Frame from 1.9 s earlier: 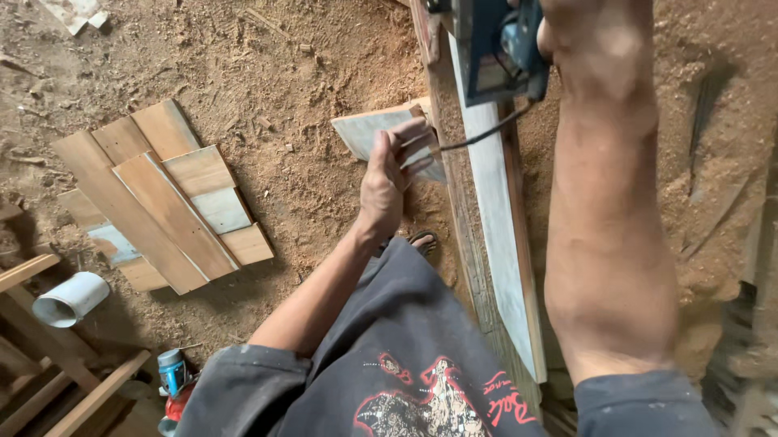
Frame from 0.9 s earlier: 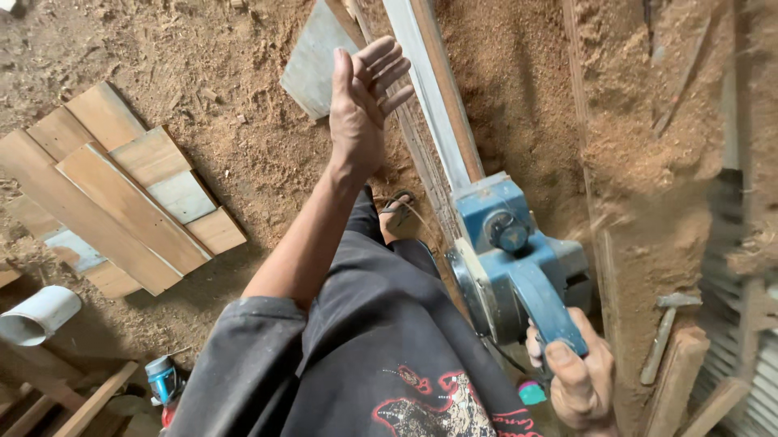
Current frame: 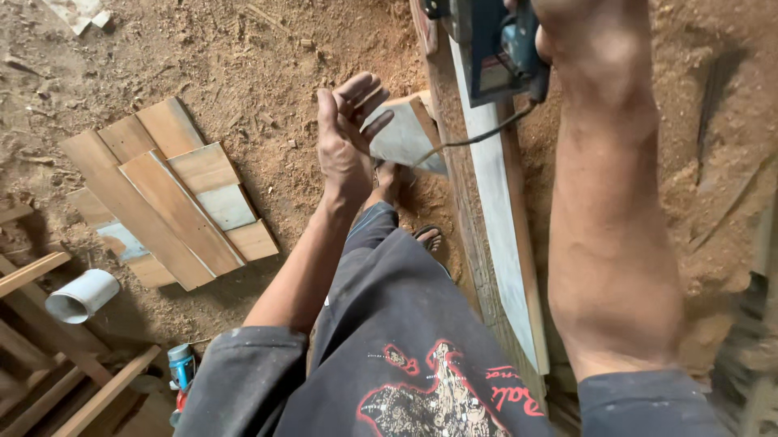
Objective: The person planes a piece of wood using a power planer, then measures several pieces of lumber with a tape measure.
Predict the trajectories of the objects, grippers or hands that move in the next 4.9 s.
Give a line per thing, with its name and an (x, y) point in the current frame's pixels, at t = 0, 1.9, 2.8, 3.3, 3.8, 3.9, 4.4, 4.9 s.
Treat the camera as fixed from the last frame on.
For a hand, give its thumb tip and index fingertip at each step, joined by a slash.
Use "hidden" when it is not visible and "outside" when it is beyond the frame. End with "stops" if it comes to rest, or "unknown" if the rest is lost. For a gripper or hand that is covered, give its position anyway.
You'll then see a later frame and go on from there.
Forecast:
blue electric planer: (492, 30) (497, 60) (562, 409) (538, 130) (494, 71) (529, 175) outside (558, 308)
left hand: (317, 104)/(368, 83) (356, 109)/(402, 78) (608, 408)/(600, 394) (327, 112)/(348, 80) (358, 132)/(382, 107) (382, 152)/(406, 128) (524, 200)/(495, 153) (455, 168)/(477, 143)
right hand: outside (544, 44)/(522, 78) outside (575, 177)/(544, 188) outside/(528, 21) (617, 151)/(558, 172) outside (587, 391)/(565, 381)

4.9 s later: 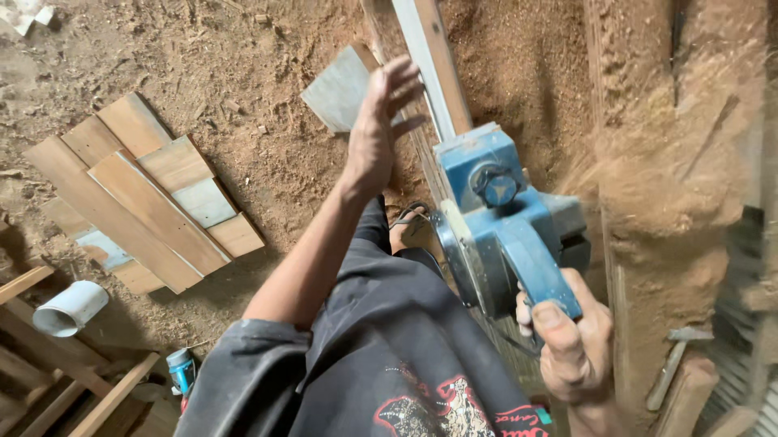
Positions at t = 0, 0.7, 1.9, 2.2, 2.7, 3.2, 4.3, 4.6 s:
blue electric planer: (511, 231) outside (491, 175) outside (403, 10) (543, 384) (523, 351) (537, 358)
long wooden plank with gray-white painted faces: (435, 79) (435, 79) (435, 79) (435, 79) (435, 79) (435, 79) (542, 360) outside
left hand: (380, 89)/(411, 68) (305, 83)/(357, 69) (317, 141)/(356, 137) (222, 79)/(275, 72) (256, 108)/(305, 94) (475, 160)/(423, 100) (414, 343)/(426, 286) (431, 310)/(524, 293)
right hand: (544, 312)/(526, 310) outside (530, 250)/(509, 251) outside outside outside (545, 374)/(552, 353) (638, 379)/(729, 374)

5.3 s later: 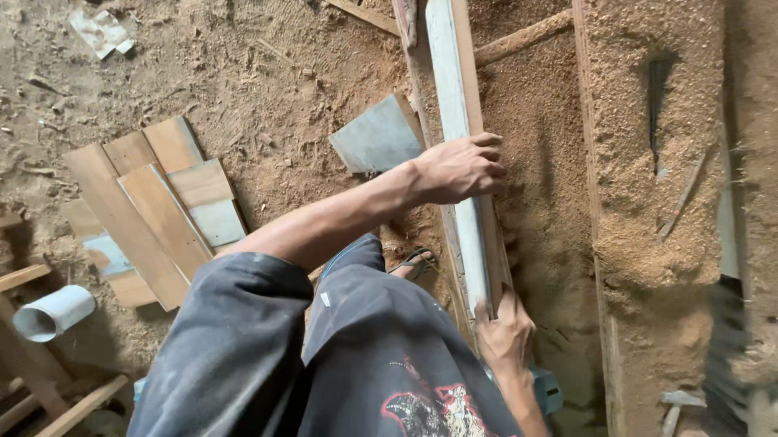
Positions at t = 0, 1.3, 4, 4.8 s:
blue electric planer: (543, 391) (522, 389) (524, 381) outside
long wooden plank with gray-white painted faces: (464, 152) (497, 280) (473, 200) (473, 200)
left hand: (494, 194)/(497, 197) (495, 274)/(477, 218) (463, 151)/(461, 134) (363, 98)/(403, 98)
right hand: (480, 308)/(502, 294) (540, 426)/(533, 436) outside outside/(465, 16)

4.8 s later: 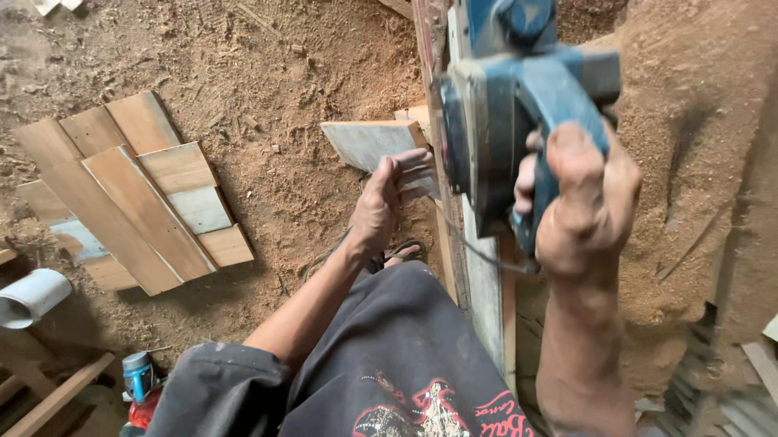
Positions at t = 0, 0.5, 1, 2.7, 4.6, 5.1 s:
blue electric planer: (520, 109) (502, 226) outside (514, 297) hidden (535, 392)
left hand: (385, 165)/(427, 159) (365, 204)/(408, 186) (388, 285)/(419, 271) (326, 223)/(363, 207) (328, 159)/(372, 149) (449, 215)/(446, 218)
right hand: (577, 143)/(532, 157) (583, 194)/(539, 215) outside (597, 323)/(545, 294) unknown

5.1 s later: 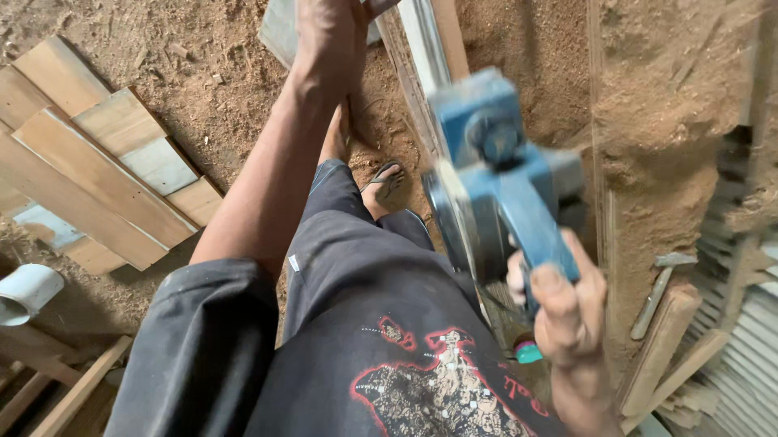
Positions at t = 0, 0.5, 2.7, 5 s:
blue electric planer: (504, 188) (513, 255) (508, 243) (521, 303)
left hand: outside (347, 3)/outside outside unknown
right hand: (542, 275)/(516, 251) (546, 346)/(528, 339) (539, 334)/(522, 334) (555, 393)/(537, 382)

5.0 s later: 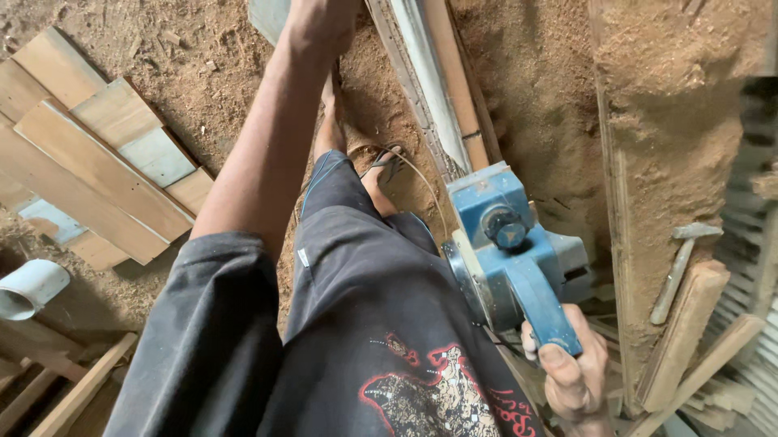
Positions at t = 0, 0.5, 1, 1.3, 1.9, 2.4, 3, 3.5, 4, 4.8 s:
blue electric planer: (513, 257) (487, 146) outside outside hidden (580, 143) (596, 289) (591, 256) (572, 260) (544, 261)
long wooden plank with gray-white painted faces: (428, 49) (428, 49) (428, 49) (428, 49) (428, 49) (428, 49) outside outside outside outside
right hand: (551, 353)/(534, 347) (525, 244)/(511, 249) outside unknown

